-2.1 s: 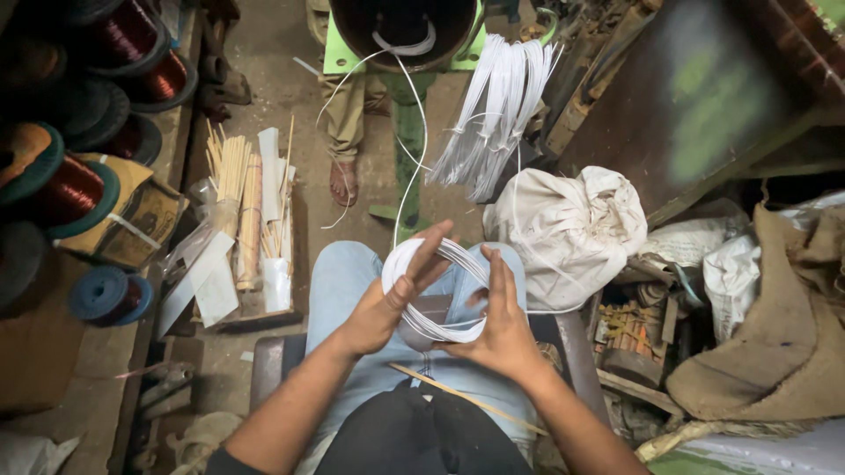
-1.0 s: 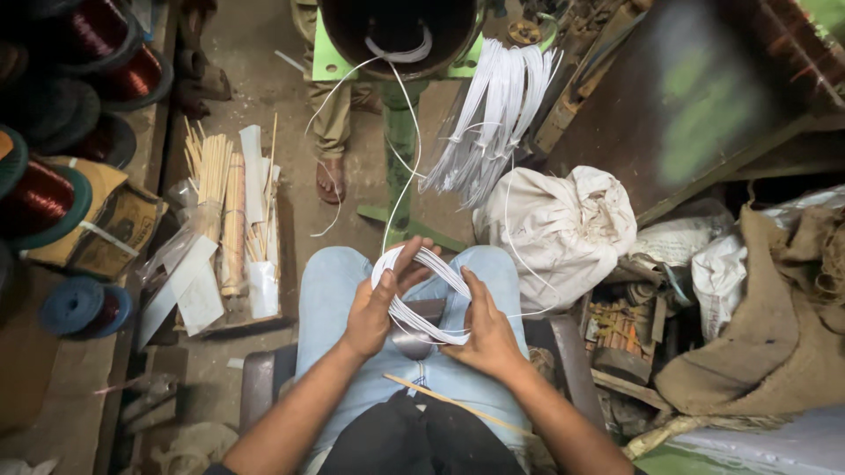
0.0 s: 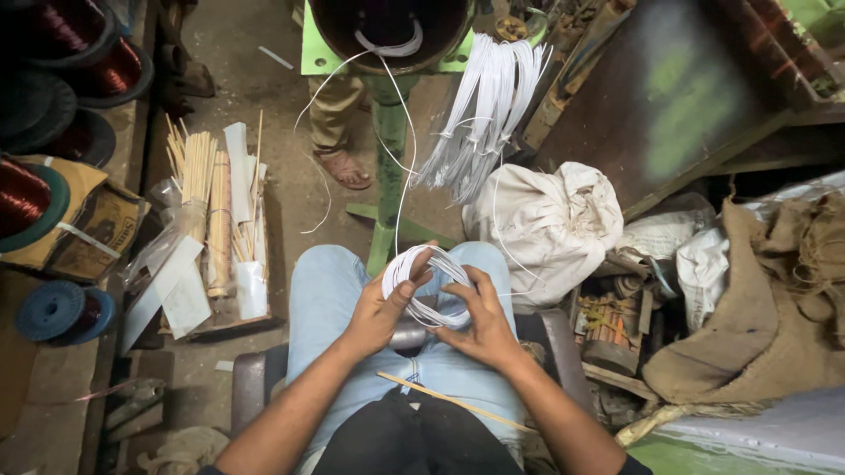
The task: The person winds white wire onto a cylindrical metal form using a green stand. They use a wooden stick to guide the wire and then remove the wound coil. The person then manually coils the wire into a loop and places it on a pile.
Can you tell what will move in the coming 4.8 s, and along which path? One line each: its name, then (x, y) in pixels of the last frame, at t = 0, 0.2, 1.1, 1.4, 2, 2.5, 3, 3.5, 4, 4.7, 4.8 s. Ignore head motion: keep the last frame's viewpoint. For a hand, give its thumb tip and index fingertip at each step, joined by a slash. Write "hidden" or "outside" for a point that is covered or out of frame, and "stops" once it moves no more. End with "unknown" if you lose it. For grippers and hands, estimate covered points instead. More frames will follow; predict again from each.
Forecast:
white wire coil: (429, 286) (429, 287) (420, 287) (421, 287) (423, 285) (431, 287) (442, 306) (463, 306) (451, 311) (519, 287) (530, 267)
left hand: (407, 286)/(426, 248) (401, 282)/(423, 248) (390, 277)/(406, 243) (391, 276)/(407, 244) (393, 276)/(405, 246) (412, 280)/(425, 263) (421, 285)/(433, 311) (435, 334)/(431, 291) (425, 338)/(435, 292) (481, 308)/(485, 307) (499, 287)/(504, 289)
right hand: (436, 332)/(447, 287) (436, 331)/(442, 291) (432, 330)/(440, 297) (431, 331)/(438, 300) (432, 327)/(438, 301) (434, 333)/(435, 313) (455, 336)/(452, 305) (498, 344)/(478, 312) (485, 369)/(469, 324) (530, 264)/(580, 227) (539, 238)/(590, 200)

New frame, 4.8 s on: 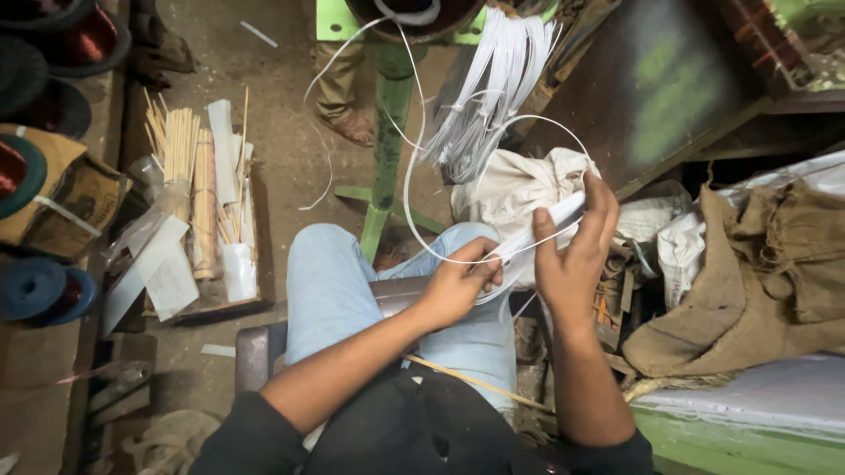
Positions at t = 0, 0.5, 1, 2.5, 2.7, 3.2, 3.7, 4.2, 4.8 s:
white wire coil: (535, 237) (545, 180) (562, 54) hidden (440, 76) stops
white insulation paper strip: hidden hidden hidden hidden (427, 207) (435, 215) (442, 154) (436, 68) (469, 66)
folded cream insulation paper: hidden hidden hidden hidden (411, 268) (399, 247) (390, 239) (408, 235) (410, 236)
left hand: (497, 262)/(502, 265) (490, 270)/(485, 227) (471, 306)/(472, 285) (435, 255)/(443, 250) (391, 235)/(441, 233) (420, 253)/(424, 231) (406, 234)/(410, 236) (421, 249)/(421, 248) (421, 250)/(422, 247)
right hand: (540, 212)/(590, 175) (573, 137)/(579, 106) (554, 0)/outside unknown

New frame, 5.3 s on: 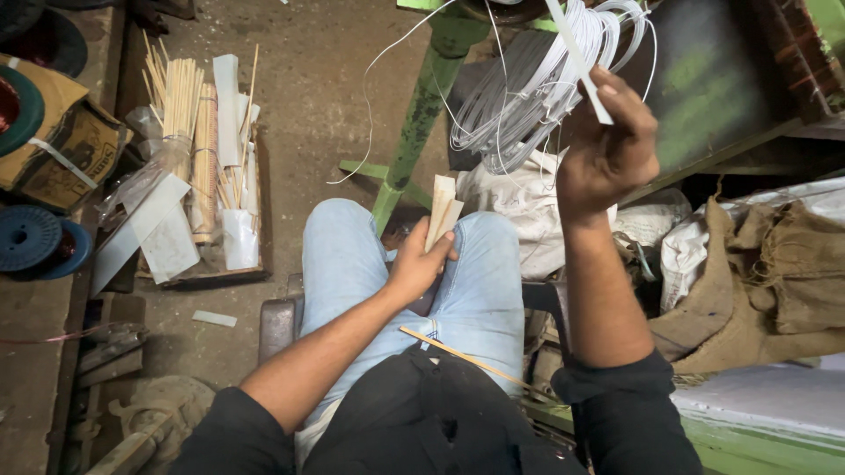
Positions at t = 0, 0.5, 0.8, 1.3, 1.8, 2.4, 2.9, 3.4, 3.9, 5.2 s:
white insulation paper strip: (573, 50) (537, 18) hidden hidden hidden hidden hidden hidden hidden hidden
cream insulation paper strip: (450, 224) (452, 225) (448, 223) (451, 230) (560, 56) (525, 37) (484, 25) (479, 32) (488, 34) (462, 34)
folded cream insulation paper: (441, 218) (443, 219) (437, 215) (434, 223) (409, 217) (413, 218) (416, 217) stops
left hand: (450, 235)/(449, 235) (452, 238)/(451, 233) (450, 234)/(448, 232) (447, 231)/(454, 220) (423, 215)/(427, 224) (426, 215)/(429, 227) (428, 215)/(433, 225) stops
right hand: (592, 98)/(604, 91) (561, 55)/(561, 33) outside (472, 179)/(476, 138) (583, 106)/(595, 106) (539, 87)/(540, 71) (490, 86)/(479, 49) (472, 102)/(465, 71) (487, 98)/(484, 74) (447, 113)/(440, 81)

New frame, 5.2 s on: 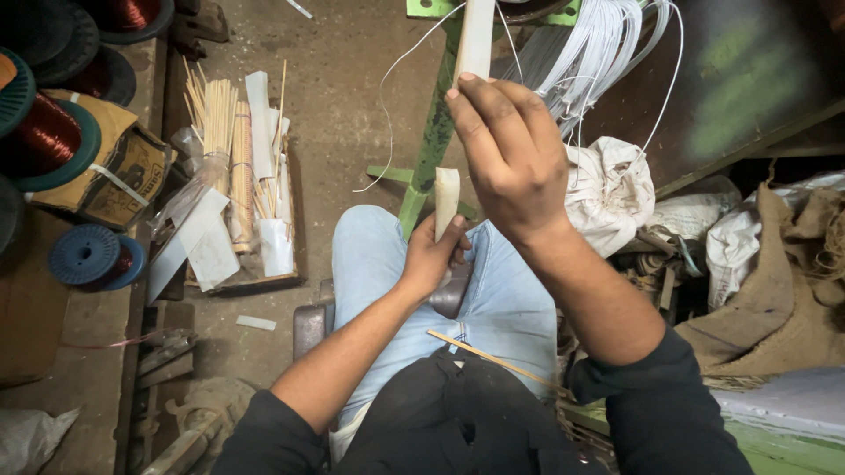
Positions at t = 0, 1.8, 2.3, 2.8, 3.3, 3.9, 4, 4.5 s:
cream insulation paper strip: (475, 40) (477, 21) hidden hidden hidden hidden hidden hidden
folded cream insulation paper: (446, 219) (447, 221) (450, 223) (451, 223) (464, 236) (492, 272) (496, 269) (522, 220)
left hand: (459, 218)/(463, 228) (461, 221)/(465, 228) (464, 222)/(469, 230) (460, 221)/(469, 226) (472, 236)/(480, 236) (473, 264)/(473, 288) (481, 265)/(469, 289) (490, 250)/(487, 189)
right hand: (465, 119)/(456, 88) (509, 48)/(532, 6) unknown

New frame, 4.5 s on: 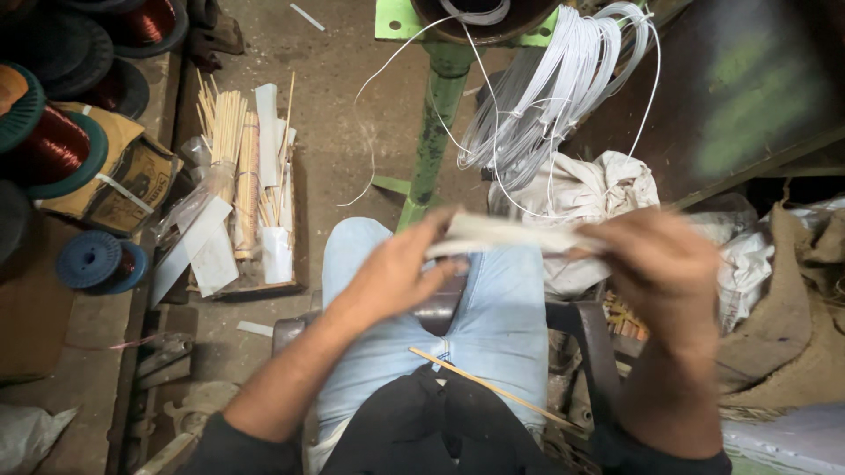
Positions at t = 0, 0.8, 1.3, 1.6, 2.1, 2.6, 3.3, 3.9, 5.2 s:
cream insulation paper strip: (515, 230) (509, 16) (441, 16) (455, 14) outside outside hidden hidden hidden
folded cream insulation paper: (495, 241) (488, 89) (490, 211) (491, 265) (497, 281) (492, 272) (493, 273) (459, 225) (594, 29)
left hand: (465, 270)/(462, 209) (472, 112)/(457, 87) (457, 201)/(446, 177) (468, 275)/(463, 259) (477, 291)/(475, 279) (474, 283)/(471, 272) (475, 283)/(473, 271) (458, 228)/(460, 237) (531, 49)/(511, 42)
right hand: (587, 240)/(588, 229) (524, 23)/(527, 20) (434, 40)/(454, 5) (429, 40)/outside outside (446, 11)/outside outside (550, 118)/(548, 99) (570, 48)/(625, 39)

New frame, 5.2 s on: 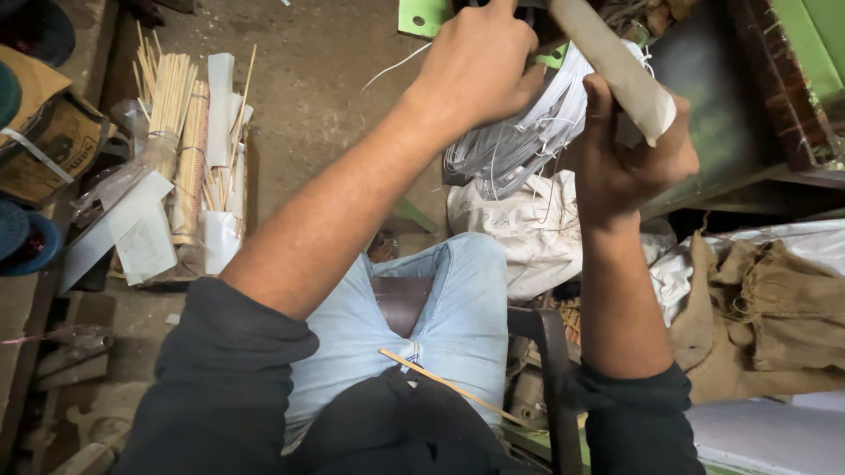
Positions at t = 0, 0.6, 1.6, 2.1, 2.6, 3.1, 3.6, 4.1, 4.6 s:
white wire coil: (570, 112) (570, 112) (570, 112) (570, 112) (570, 112) (570, 112) (635, 79) (722, 174) (550, 336)
folded cream insulation paper: (611, 63) (657, 67) (567, 33) hidden hidden hidden hidden hidden hidden
left hand: (536, 69)/(517, 58) (537, 70)/outside (533, 63)/(546, 14) (532, 74)/(514, 64) (528, 81)/(520, 63) (518, 86)/(503, 61) (503, 247)/(477, 239) (465, 320)/(454, 311) (487, 379)/(493, 359)
right hand: (587, 77)/(637, 78) (646, 82)/(683, 78) (543, 57)/(579, 39) (544, 20)/outside (590, 44)/(617, 31) (638, 106)/(626, 95) (645, 39)/(656, 28) (748, 182)/(741, 183) (611, 358)/(613, 350)

